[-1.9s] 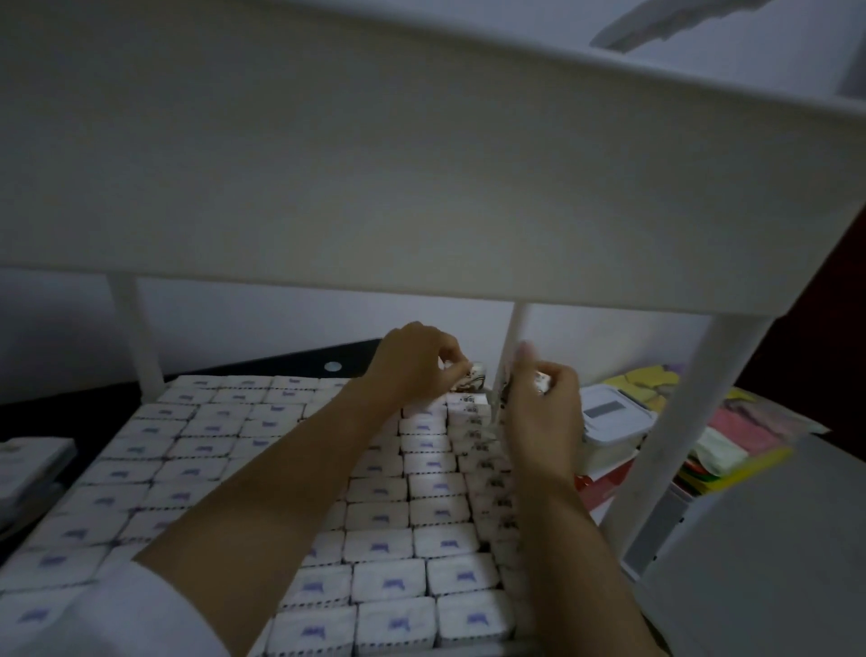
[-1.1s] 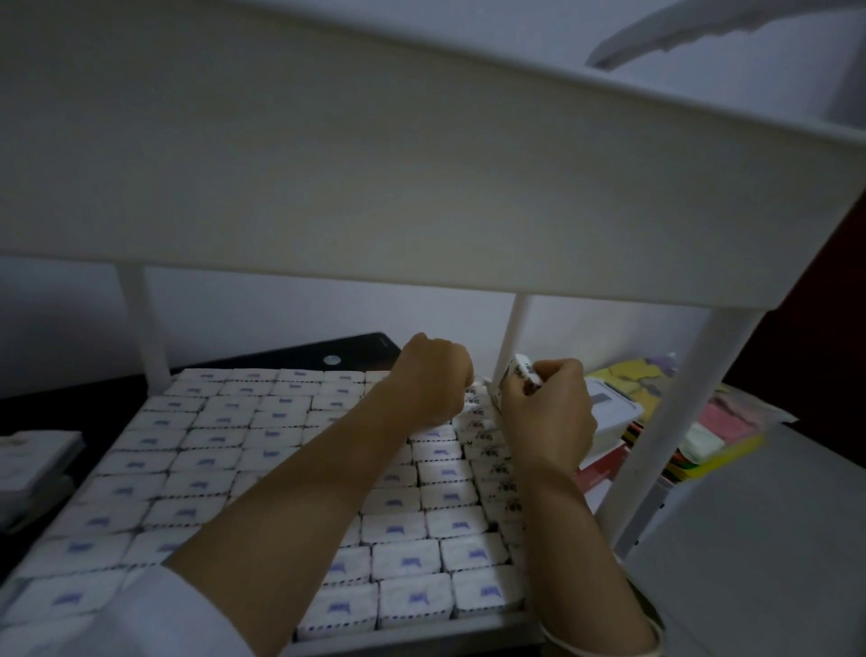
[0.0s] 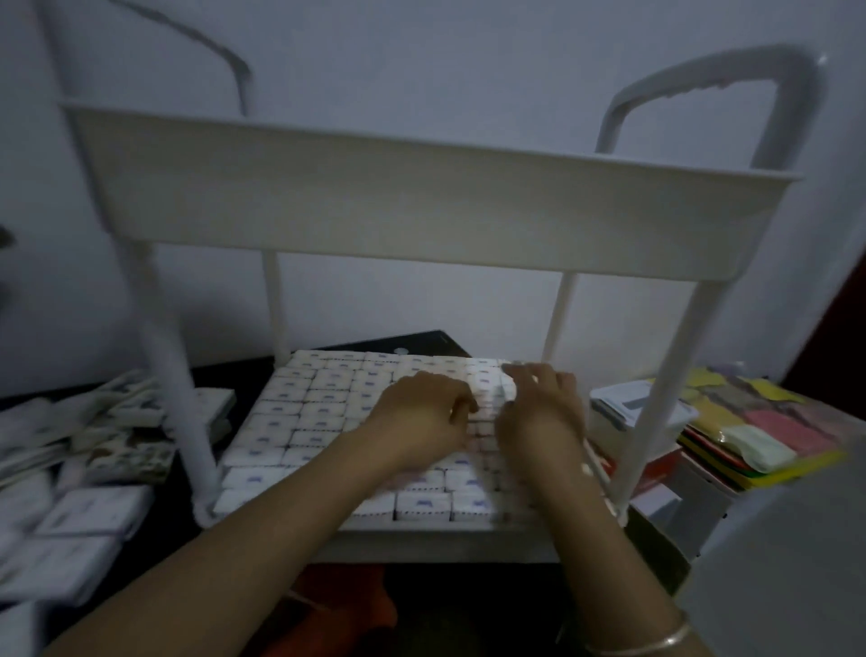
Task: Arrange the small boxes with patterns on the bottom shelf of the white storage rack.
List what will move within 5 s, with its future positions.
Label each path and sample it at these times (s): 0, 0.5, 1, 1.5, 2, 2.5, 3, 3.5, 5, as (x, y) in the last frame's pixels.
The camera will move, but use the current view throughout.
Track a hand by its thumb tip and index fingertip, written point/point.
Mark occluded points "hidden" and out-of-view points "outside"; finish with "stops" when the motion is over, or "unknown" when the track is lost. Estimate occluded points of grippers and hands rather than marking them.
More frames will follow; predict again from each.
small patterned box: hidden hidden hidden outside outside (229, 443) (462, 399) (445, 387) (582, 409)
small patterned box: hidden hidden hidden (144, 405) (201, 444) (305, 513) (520, 472) (530, 385) hidden
left hand: (470, 399)/(480, 406) (145, 486)/(160, 499) (115, 443)/(129, 421) outside outside (221, 470)/(226, 398) (472, 407)/(454, 385) (449, 390)/(436, 386) (451, 387)/(445, 361)
right hand: (502, 403)/(505, 365) (162, 504)/(165, 505) (78, 477)/(66, 453) (148, 410)/(162, 373) (80, 472)/(76, 410) (306, 535)/(279, 455) (516, 466)/(534, 443) (538, 360)/(546, 327) (579, 360)/(585, 359)

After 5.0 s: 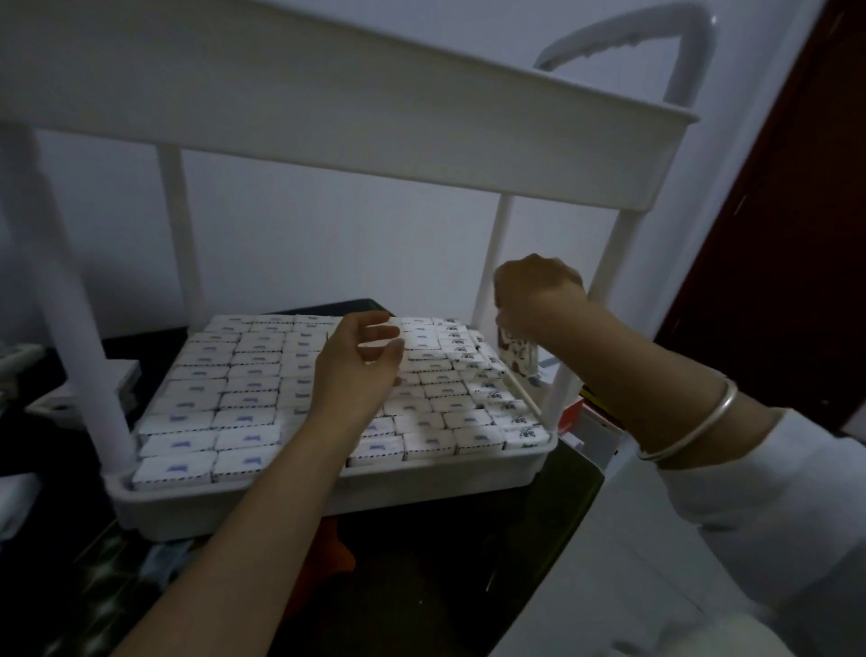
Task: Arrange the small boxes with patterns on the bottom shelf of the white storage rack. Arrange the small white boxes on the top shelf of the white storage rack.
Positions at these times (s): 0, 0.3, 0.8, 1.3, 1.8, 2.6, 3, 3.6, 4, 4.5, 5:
small patterned box: (517, 350) (515, 376) hidden hidden hidden hidden hidden hidden hidden hidden hidden
left hand: (396, 336)/(388, 311) (391, 339)/(391, 316) (358, 330)/(376, 320) outside outside outside outside outside outside outside outside
right hand: (513, 305)/(518, 304) (519, 335)/(523, 335) (448, 351)/(442, 336) (3, 593)/outside outside outside outside outside outside outside (173, 7)/outside

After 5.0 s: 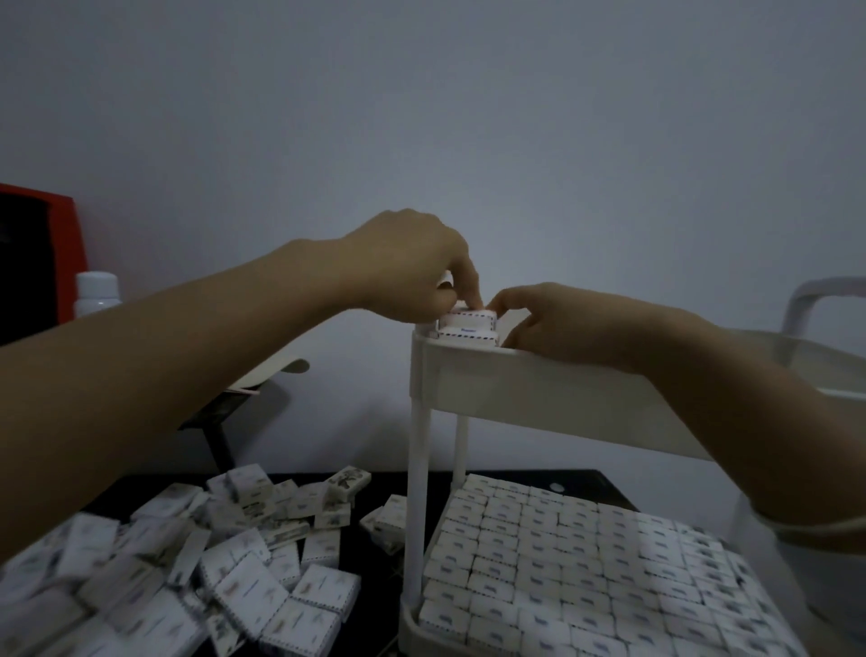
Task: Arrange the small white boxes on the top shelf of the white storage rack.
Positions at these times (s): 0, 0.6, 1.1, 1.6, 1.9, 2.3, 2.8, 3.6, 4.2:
small white box with striped edges: outside outside outside outside (337, 642) (400, 505) (527, 257) (467, 324) (466, 322)
small white box with striped edges: outside outside outside outside outside outside (371, 370) (483, 252) (468, 316)
left hand: (455, 285)/(485, 302) (307, 365)/(346, 368) outside outside outside outside (349, 350)/(366, 354) (485, 240)/(501, 192) (470, 300)/(486, 308)
right hand: (503, 337)/(474, 323) (412, 360)/(377, 336) outside/(206, 651) outside/(249, 620) (331, 635)/(321, 578) (396, 499)/(394, 419) (522, 245)/(529, 199) (482, 324)/(480, 325) (514, 294)/(506, 316)

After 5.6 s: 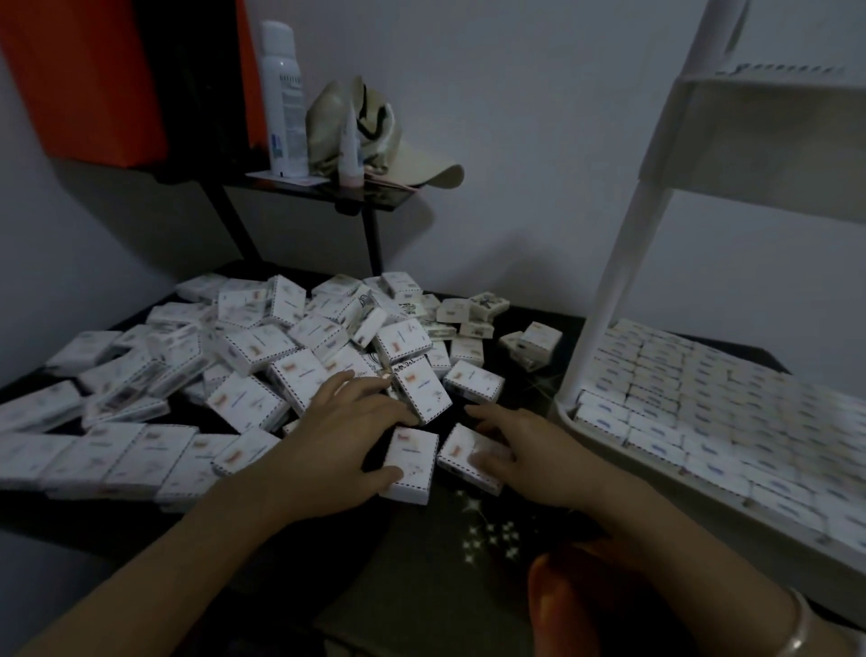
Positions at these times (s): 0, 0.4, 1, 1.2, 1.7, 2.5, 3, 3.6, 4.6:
small white box with striped edges: (471, 456) (486, 465) (808, 51) outside (748, 77) (739, 93) hidden hidden hidden
small white box with striped edges: (410, 465) (417, 465) (594, 191) (723, 23) outside (785, 41) (725, 104) (727, 101) hidden
left hand: (403, 469)/(419, 418) (414, 479)/(425, 419) (605, 173)/(642, 141) outside outside (824, 11)/outside (769, 60)/(760, 72) (769, 38)/(751, 71) (412, 384)/(398, 351)
right hand: (470, 452)/(461, 394) (477, 464)/(450, 415) (824, 6)/outside outside (740, 72)/(754, 63) (832, 103)/(801, 105) (830, 46)/outside outside (457, 417)/(463, 362)

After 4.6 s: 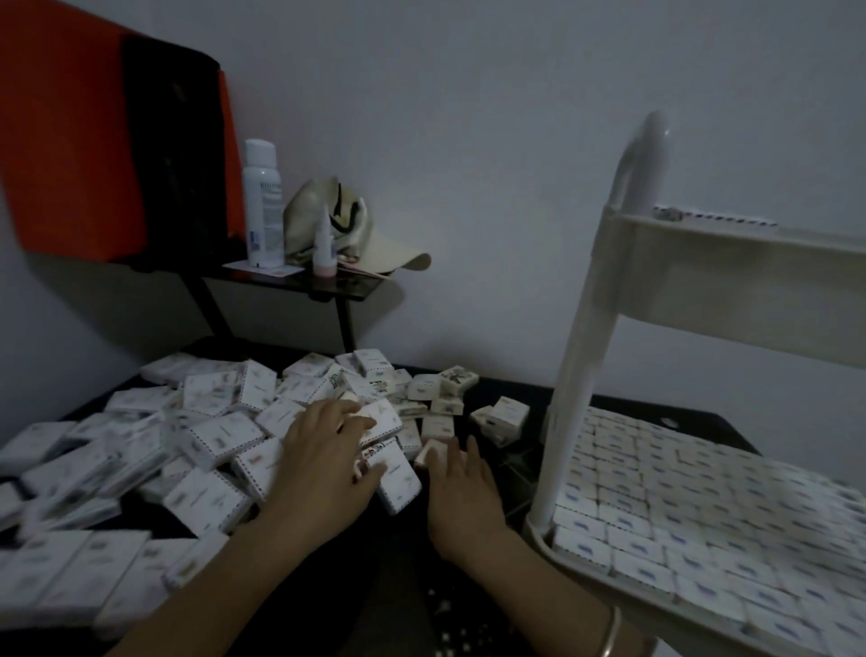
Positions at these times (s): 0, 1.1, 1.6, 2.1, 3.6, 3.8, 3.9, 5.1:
small white box with striped edges: (432, 454) (572, 310) (815, 112) (698, 220) hidden hidden hidden hidden
small white box with striped edges: (392, 475) (522, 276) outside (752, 53) hidden hidden hidden hidden
small white box with striped edges: (379, 420) (379, 420) (379, 420) (379, 420) (379, 420) (379, 420) (379, 420) (402, 393)
small white box with striped edges: hidden (325, 465) (325, 465) (325, 465) (325, 465) (325, 465) (325, 465) (294, 477)
left hand: (381, 470)/(367, 434) (452, 287)/(493, 249) (737, 11)/outside (703, 73)/(718, 46) (492, 233)/(485, 249) (380, 363)/(394, 375) (337, 396)/(360, 397) (304, 518)/(304, 447)
right hand: (428, 501)/(433, 441) (538, 269)/(548, 257) (829, 48)/(807, 57) (706, 212)/(701, 197) (519, 202)/(514, 207) (403, 387)/(387, 372) (389, 436)/(383, 395) (382, 405)/(401, 353)

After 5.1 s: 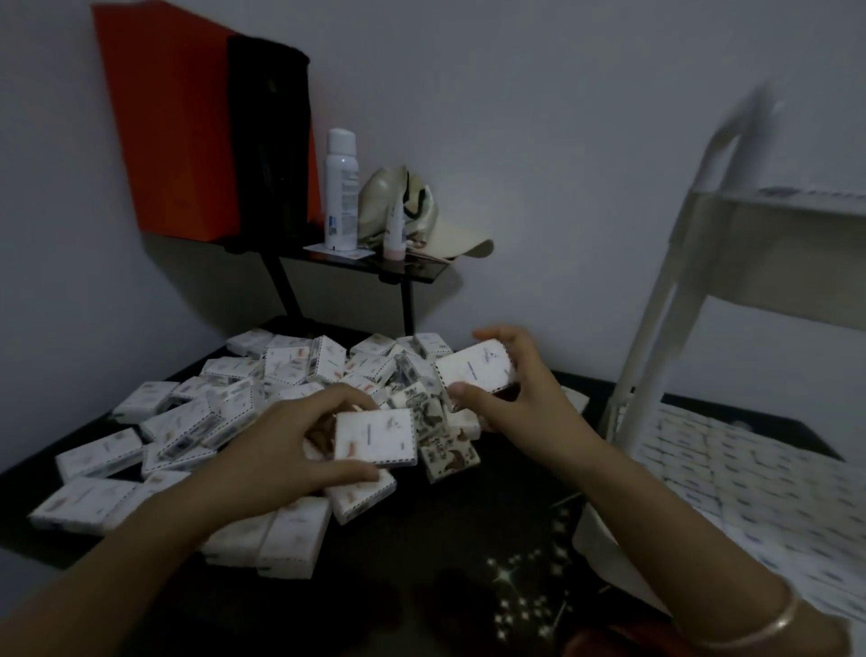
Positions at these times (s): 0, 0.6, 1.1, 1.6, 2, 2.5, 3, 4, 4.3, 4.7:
small white box with striped edges: (475, 368) (766, 241) outside outside (792, 199) (756, 186) (748, 192) hidden hidden hidden
small white box with striped edges: (375, 438) (617, 208) outside (783, 153) (726, 198) (716, 200) (726, 204) hidden hidden hidden
left hand: (386, 474)/(384, 412) (591, 197)/(658, 169) outside (801, 131)/(823, 105) (748, 180)/(742, 178) (742, 167)/(742, 147) (756, 157)/(752, 177) (574, 283)/(611, 284) (372, 397)/(412, 402) (278, 480)/(310, 476)
right hand: (456, 378)/(474, 330) (799, 221)/(774, 185) outside outside (803, 206)/(797, 178) (763, 207)/(767, 188) (755, 230)/(754, 196) (753, 157)/(758, 139) (464, 442)/(445, 427) (369, 519)/(361, 471)

